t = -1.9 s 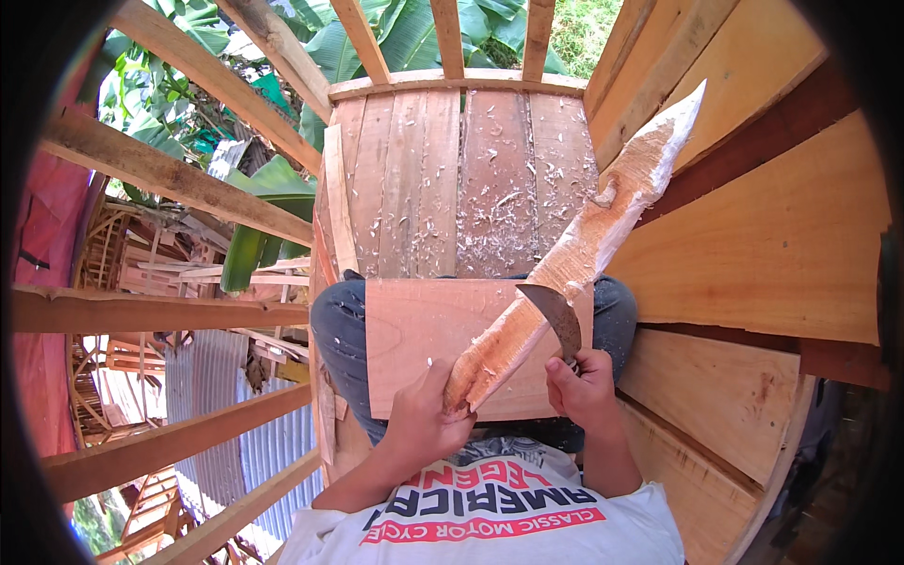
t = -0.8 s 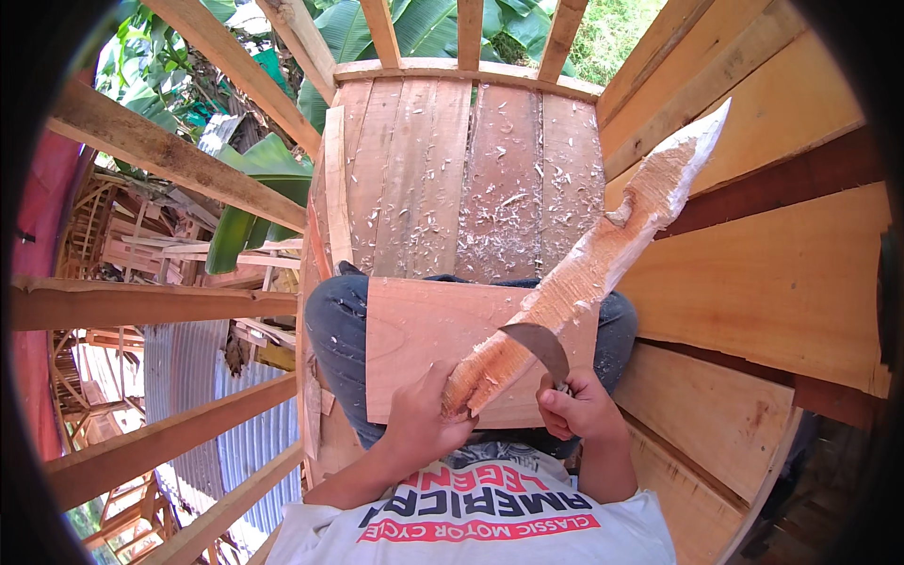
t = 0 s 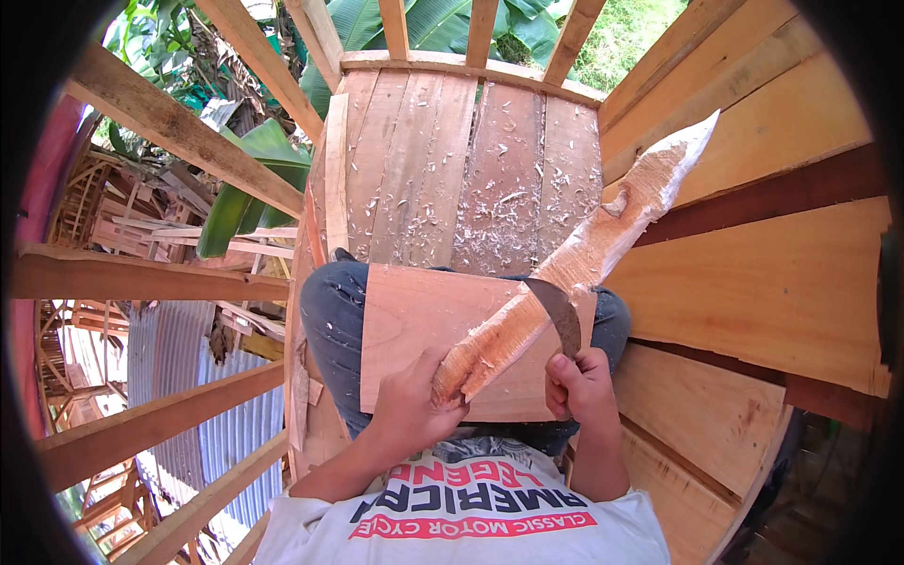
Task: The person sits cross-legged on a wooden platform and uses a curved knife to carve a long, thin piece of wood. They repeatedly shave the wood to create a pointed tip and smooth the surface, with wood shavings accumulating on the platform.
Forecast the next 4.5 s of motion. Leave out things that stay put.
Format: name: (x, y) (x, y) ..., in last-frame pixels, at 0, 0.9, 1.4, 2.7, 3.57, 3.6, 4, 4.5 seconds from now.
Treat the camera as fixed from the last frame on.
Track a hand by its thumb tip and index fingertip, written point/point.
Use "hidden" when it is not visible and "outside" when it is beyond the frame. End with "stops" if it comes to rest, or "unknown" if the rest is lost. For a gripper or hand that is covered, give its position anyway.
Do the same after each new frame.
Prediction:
long pointed piece of wood: (565, 275) (572, 283) (581, 284) (554, 286) (517, 269) (523, 266) (578, 271) (569, 278)
curved knife: (566, 325) (573, 338) (581, 331) (703, 332) (646, 318) (633, 317) (594, 313) (589, 320)
left hand: (466, 398)/(458, 350) (465, 396)/(459, 348) (479, 400)/(477, 353) (475, 416)/(480, 374) (476, 406)/(467, 358) (480, 401)/(469, 350) (523, 402)/(506, 341) (504, 382)/(491, 341)
right hand: (550, 356)/(552, 384) (551, 373)/(559, 391) (552, 361)/(552, 374) (668, 326)/(650, 349) (613, 337)/(608, 350) (595, 341)/(592, 354) (541, 346)/(556, 357) (525, 347)/(551, 365)

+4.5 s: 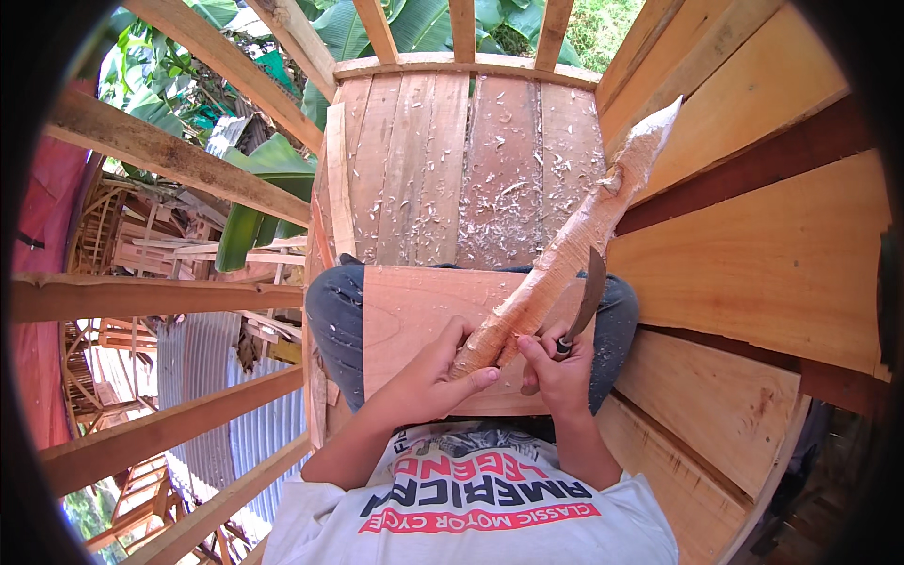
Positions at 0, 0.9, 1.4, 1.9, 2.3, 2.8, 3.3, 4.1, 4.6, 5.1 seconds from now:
long pointed piece of wood: (561, 264) (547, 266) (548, 281) (523, 274) (539, 281) (523, 279) (517, 268) (525, 266) (530, 276) (538, 284)
curved knife: (586, 307) (534, 321) (533, 334) (514, 340) (520, 345) (510, 337) (526, 335) (543, 329) (577, 319) (525, 340)
left hand: (497, 374)/(486, 333) (499, 369)/(508, 347) (497, 382)/(499, 368) (482, 388)/(490, 360) (487, 385)/(491, 364) (484, 380)/(490, 354) (480, 374)/(480, 344) (478, 383)/(478, 353) (479, 397)/(480, 376) (486, 387)/(489, 361)
right hand: (521, 338)/(549, 355) (522, 336)/(522, 341) (509, 346)/(545, 340) (495, 352)/(529, 345) (495, 358)/(536, 358) (491, 349)/(529, 350) (504, 348)/(539, 352) (515, 340)/(557, 343) (559, 330)/(586, 342) (506, 352)/(549, 358)

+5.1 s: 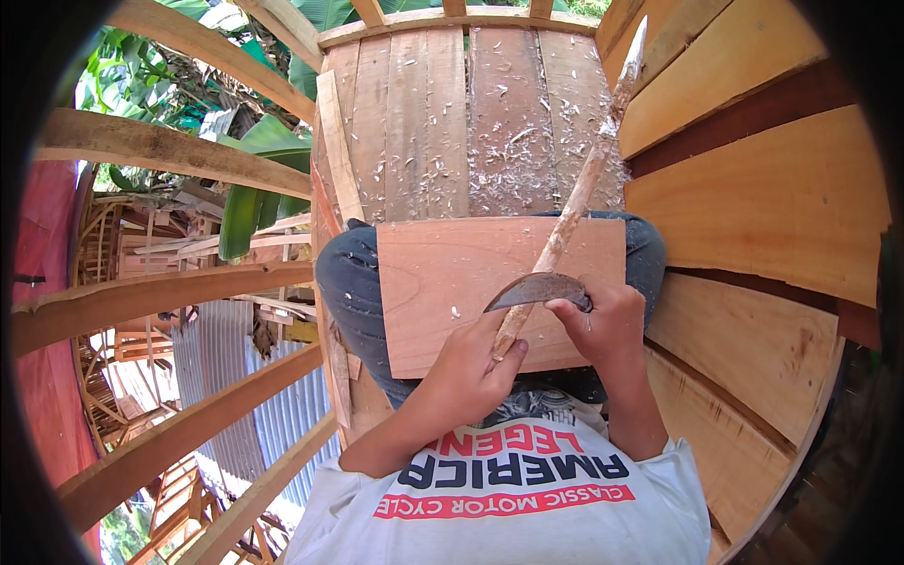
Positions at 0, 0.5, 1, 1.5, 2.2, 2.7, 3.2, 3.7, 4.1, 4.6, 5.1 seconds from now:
long pointed piece of wood: (566, 226) (561, 224) (563, 229) (564, 234) (588, 244) (600, 248) (553, 229) (558, 246) (549, 245) (557, 257) (569, 266)
curved knife: (557, 288) (585, 266) (569, 272) (586, 256) (654, 236) (650, 251) (563, 298) (599, 273) (568, 314) (575, 316) (569, 308)
left hand: (521, 342)/(521, 314) (513, 342)/(512, 323) (516, 349)/(516, 322) (522, 352)/(523, 319) (493, 349)/(489, 307) (533, 343)/(510, 291) (511, 320)/(483, 295) (537, 347)/(510, 312) (519, 341)/(511, 317) (516, 356)/(528, 351) (538, 374)/(552, 345)
right hand: (538, 303)/(582, 306) (565, 280)/(601, 286) (550, 286)/(591, 289) (567, 268)/(602, 280) (641, 252)/(605, 219) (582, 263)/(576, 225) (544, 310)/(565, 305) (575, 284)/(617, 289) (543, 333)/(582, 325) (553, 332)/(571, 325) (548, 321)/(587, 311)

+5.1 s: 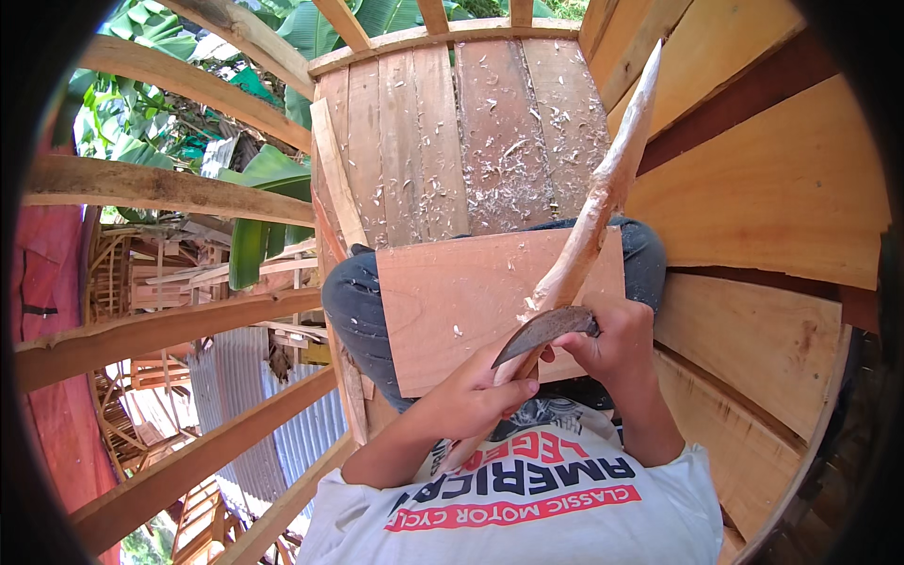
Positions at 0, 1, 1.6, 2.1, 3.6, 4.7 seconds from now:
long pointed piece of wood: (562, 280) (554, 293) (559, 281) (572, 296) stops
curved knife: (566, 321) (591, 272) (565, 318) (625, 258) (603, 268) (603, 268)
left hand: (537, 388)/(551, 359) (537, 390)/(549, 364) (537, 387)/(545, 360) (541, 393)/(549, 359) (520, 392)/(527, 359) (533, 393)/(541, 359)
right hand: (545, 335)/(585, 321) (571, 295)/(602, 294) (548, 336)/(586, 327) (598, 272)/(636, 273) (585, 279)/(603, 280) (584, 284)/(596, 284)

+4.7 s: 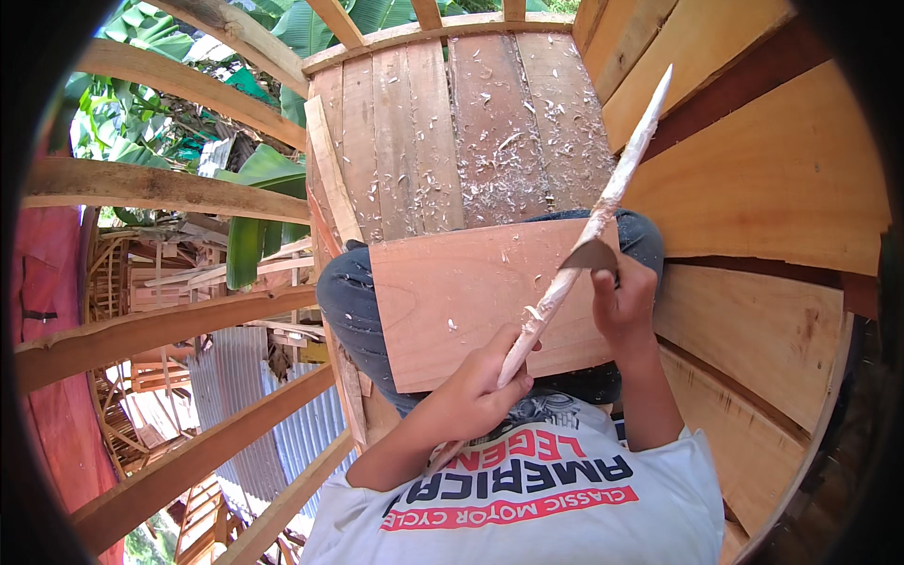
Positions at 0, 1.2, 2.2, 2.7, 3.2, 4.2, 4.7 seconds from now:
long pointed piece of wood: (564, 282) (535, 262) (563, 283) (558, 290) (561, 283) (463, 299) (462, 358)
curved knife: (600, 257) (594, 254) (676, 220) (593, 277) (607, 267) (587, 240) (499, 296)
left hand: (531, 385)/(539, 350) (504, 360)/(520, 328) (491, 386)/(514, 358) (496, 384)/(522, 356) (494, 386)/(515, 355) (440, 390)/(447, 383) (443, 421)/(458, 428)
right hand: (581, 273)/(594, 273) (590, 314)/(578, 310) (637, 243)/(636, 269) (588, 324)/(589, 338) (607, 295)/(607, 317) (590, 280)/(576, 266) (513, 315)/(530, 313)

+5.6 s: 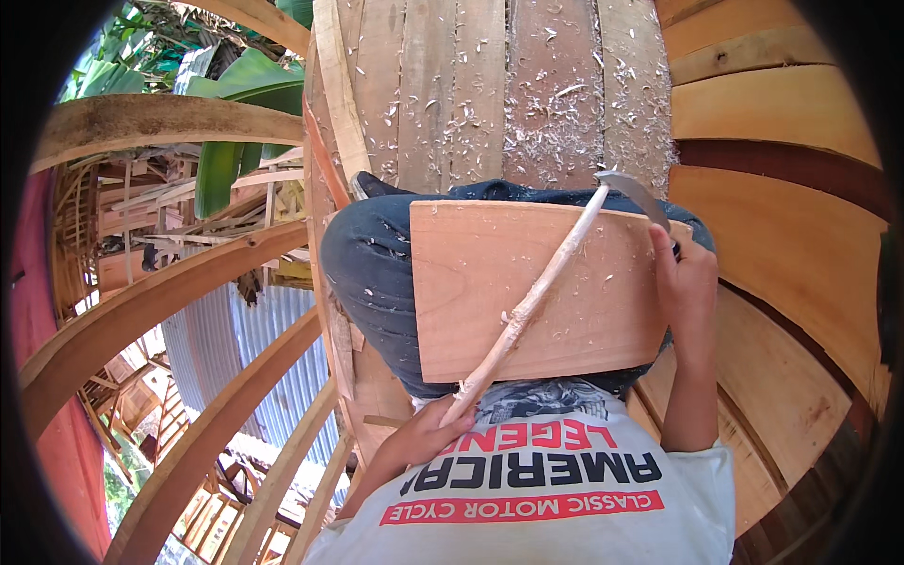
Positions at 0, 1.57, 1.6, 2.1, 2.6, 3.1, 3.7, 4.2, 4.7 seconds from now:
long pointed piece of wood: (508, 339) (494, 348) (494, 347) (495, 353) (497, 355) (493, 359) (498, 363) (492, 369) (487, 372)
curved knife: (650, 206) (597, 240) (624, 215) (672, 199) (662, 225) (670, 233) (621, 288) (593, 329) (579, 347)
left hand: (472, 419)/(474, 414) (462, 404)/(474, 412) (462, 402)/(475, 412) (472, 421)/(468, 422) (476, 422)/(471, 409) (477, 422)/(468, 408) (481, 422)/(466, 412) (480, 424)/(454, 408) (482, 423)/(448, 404)
right hand: (641, 238)/(654, 252) (606, 255)/(631, 269) (624, 234)/(646, 255) (663, 227)/(679, 261) (661, 246)/(674, 277) (660, 259)/(673, 285) (627, 306)/(648, 318) (606, 337)/(636, 346) (589, 358)/(618, 361)

